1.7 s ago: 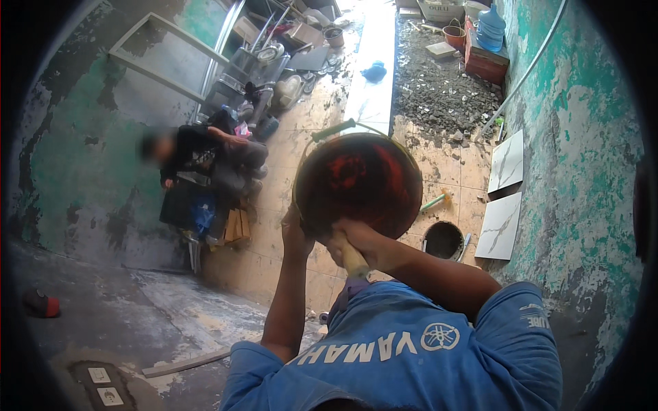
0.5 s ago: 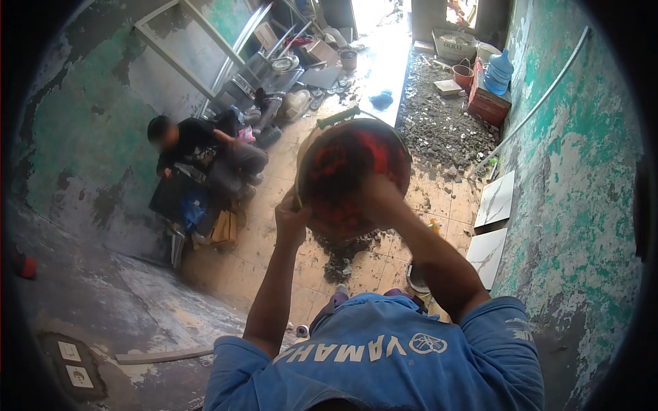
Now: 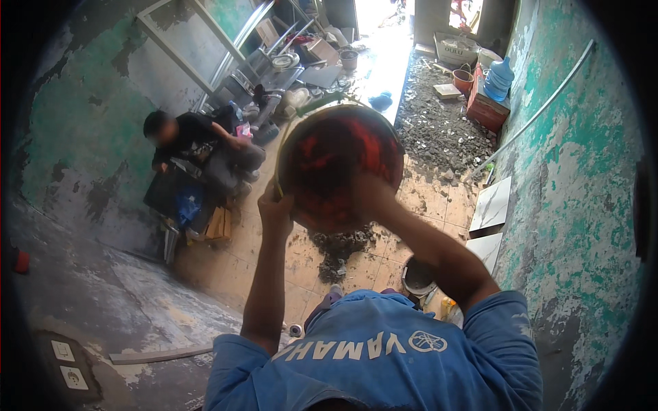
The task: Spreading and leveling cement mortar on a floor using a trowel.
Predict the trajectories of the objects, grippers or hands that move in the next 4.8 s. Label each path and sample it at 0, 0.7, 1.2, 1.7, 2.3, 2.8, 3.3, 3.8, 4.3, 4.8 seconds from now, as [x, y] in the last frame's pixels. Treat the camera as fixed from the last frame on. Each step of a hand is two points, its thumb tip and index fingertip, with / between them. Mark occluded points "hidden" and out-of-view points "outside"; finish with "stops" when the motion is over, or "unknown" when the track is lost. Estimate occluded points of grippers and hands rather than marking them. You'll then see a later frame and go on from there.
orange bucket with yellow-green handle: [340, 167] [341, 166] [347, 156] [347, 157] [345, 148] [345, 158] [347, 156] [348, 140] [321, 143] [335, 130]
wooden-handled trowel: [344, 177] [347, 176] [331, 185] [345, 178] [348, 182] [359, 170] [370, 175] [375, 156] [357, 157] [372, 151]
left hand: [289, 194]/[287, 173] [290, 192]/[283, 171] [293, 190]/[287, 165] [290, 186]/[287, 166] [285, 176]/[284, 157] [287, 179]/[284, 159] [291, 179]/[288, 158] [302, 173]/[292, 145] [300, 176]/[292, 153] [295, 166]/[293, 147]
right hand: [355, 194]/[358, 184] [345, 198]/[344, 202] [337, 189]/[333, 194] [334, 194]/[335, 194] [353, 212]/[345, 200] [366, 183]/[363, 168] [372, 188]/[372, 179] [374, 173]/[382, 146] [355, 174]/[367, 147] [369, 154]/[370, 164]

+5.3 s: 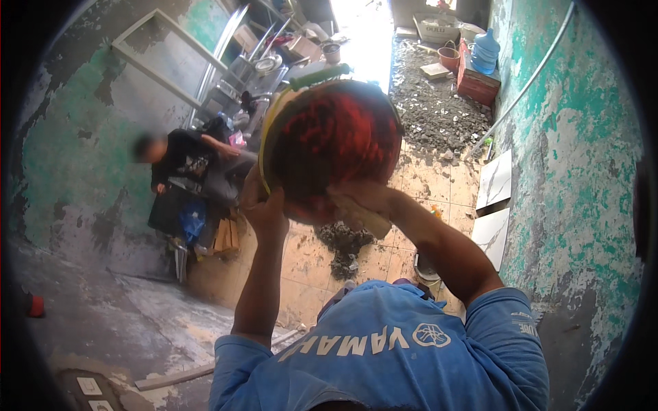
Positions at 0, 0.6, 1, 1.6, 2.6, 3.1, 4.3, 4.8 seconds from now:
orange bucket with yellow-green handle: [331, 150] [331, 149] [320, 167] [293, 169] [324, 293] [316, 272] [256, 188] [266, 176]
wooden-handled trowel: [324, 187] [355, 167] [313, 195] [310, 202] [342, 183] [339, 197] [279, 200] [261, 172]
left hand: [277, 185]/[266, 157] [287, 187]/[285, 173] [274, 200]/[267, 183] [255, 198]/[251, 187] [308, 309]/[302, 309] [302, 295]/[298, 292] [228, 227]/[215, 212] [225, 207]/[217, 192]
right hand: [329, 189]/[330, 204] [359, 172]/[364, 176] [319, 202]/[328, 216] [316, 203]/[318, 214] [351, 205]/[351, 200] [355, 217]/[360, 212] [296, 209]/[287, 194] [285, 181]/[278, 172]

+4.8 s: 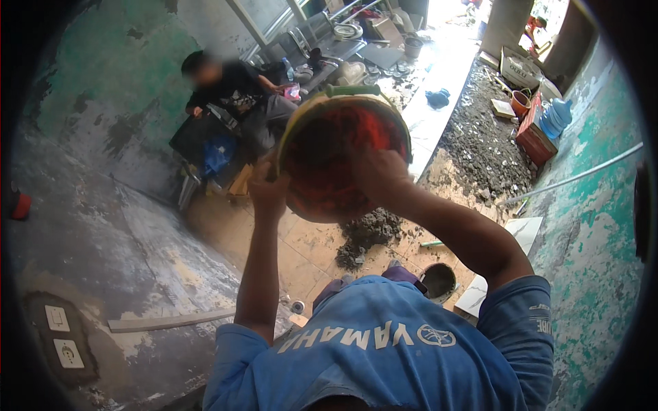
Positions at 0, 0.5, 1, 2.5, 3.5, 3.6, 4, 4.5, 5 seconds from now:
orange bucket with yellow-green handle: [343, 156] [349, 155] [349, 145] [359, 105] [365, 100] [374, 94] [360, 90] [356, 81] [391, 107]
wooden-handled trowel: [339, 149] [350, 161] [361, 155] [369, 119] [373, 109] [389, 97] [368, 132] [405, 107] [360, 142]
left hand: [284, 170]/[280, 151] [290, 156]/[290, 138] [289, 152]/[284, 131] [287, 143]/[280, 121] [296, 135]/[287, 110] [298, 133]/[287, 108] [293, 130]/[282, 105] [296, 120]/[291, 104] [313, 117]/[310, 93]
right hand: [362, 170]/[357, 157] [373, 174]/[364, 161] [387, 177]/[376, 157] [381, 163]/[375, 133] [379, 148]/[382, 118] [387, 146]/[390, 118] [382, 155]/[384, 123] [390, 136]/[384, 124] [370, 145]/[349, 157]

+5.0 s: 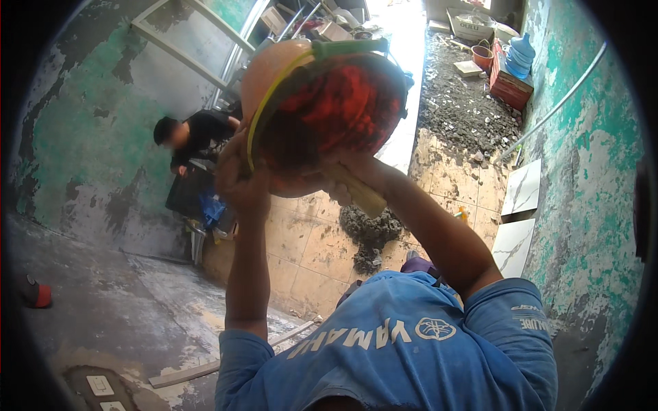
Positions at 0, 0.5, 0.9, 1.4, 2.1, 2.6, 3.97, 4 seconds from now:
orange bucket with yellow-green handle: [324, 115] [268, 94] [255, 101] [255, 94] [270, 135] [275, 128] [321, 278] [320, 277]
wooden-handled trowel: [314, 156] [334, 127] [366, 177] [356, 170] [347, 181] [325, 132] [400, 170] [403, 173]
left hand: [257, 152]/[246, 132] [226, 147]/[212, 128] [226, 148]/[211, 136] [224, 145]/[210, 127] [251, 169]/[235, 150] [256, 170]/[247, 158] [301, 297]/[298, 296] [300, 295]/[298, 295]
right hand: [323, 157]/[309, 173] [359, 169]/[360, 142] [384, 210]/[381, 189] [376, 196]/[375, 213] [366, 185]/[384, 200] [339, 145]/[356, 156] [408, 193]/[414, 191] [412, 196]/[419, 194]

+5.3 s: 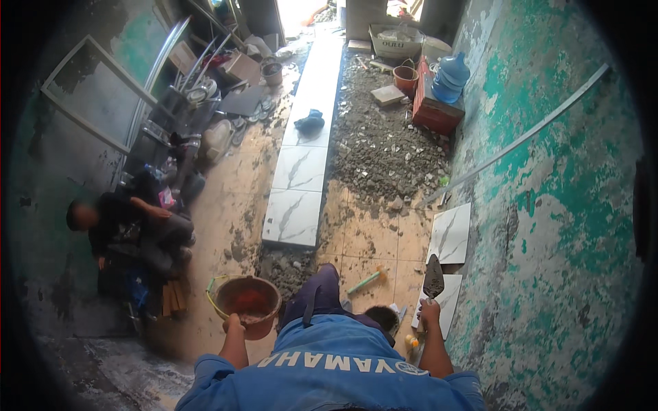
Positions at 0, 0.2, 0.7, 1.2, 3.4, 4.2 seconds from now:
orange bucket with yellow-green handle: [248, 305] [256, 296] [284, 184] [296, 155] [279, 34] [270, 60]
wooden-handled trowel: [433, 283] [426, 252] [438, 189] [431, 146] [368, 39] [317, 21]
left hand: [236, 315]/[236, 318] [243, 298]/[241, 303] [272, 192]/[266, 195] [282, 142]/[283, 146] [272, 20]/[273, 23] [268, 58]/[264, 61]
right hand: [420, 300]/[422, 303] [416, 271]/[418, 274] [428, 205]/[430, 208] [427, 157]/[432, 160] [369, 41]/[372, 43] [317, 20]/[319, 21]

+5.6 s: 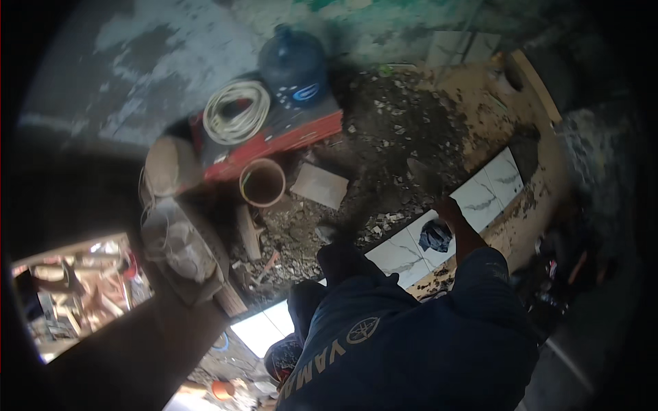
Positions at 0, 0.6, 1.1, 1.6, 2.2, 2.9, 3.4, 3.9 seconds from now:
wooden-handled trowel: [427, 180] [481, 233] [460, 275] [470, 251] [543, 212] [552, 158] [564, 136] [533, 70]
brown bucket of mortar: hidden [265, 176] [408, 98] [481, 74] [507, 66] [547, 70] [572, 111] [564, 133]
left hand: [276, 358]/[276, 367] [260, 190]/[252, 198] [397, 80]/[387, 80] [477, 53]/[473, 49] [502, 45]/[504, 43] [550, 59]/[548, 61] [574, 107]/[573, 104] [567, 134]/[567, 134]
right hand: [433, 209]/[436, 203] [466, 256]/[470, 262] [442, 284]/[439, 290] [461, 247]/[456, 253] [536, 202]/[533, 208] [548, 149]/[548, 150] [563, 117]/[560, 120] [542, 65]/[535, 63]

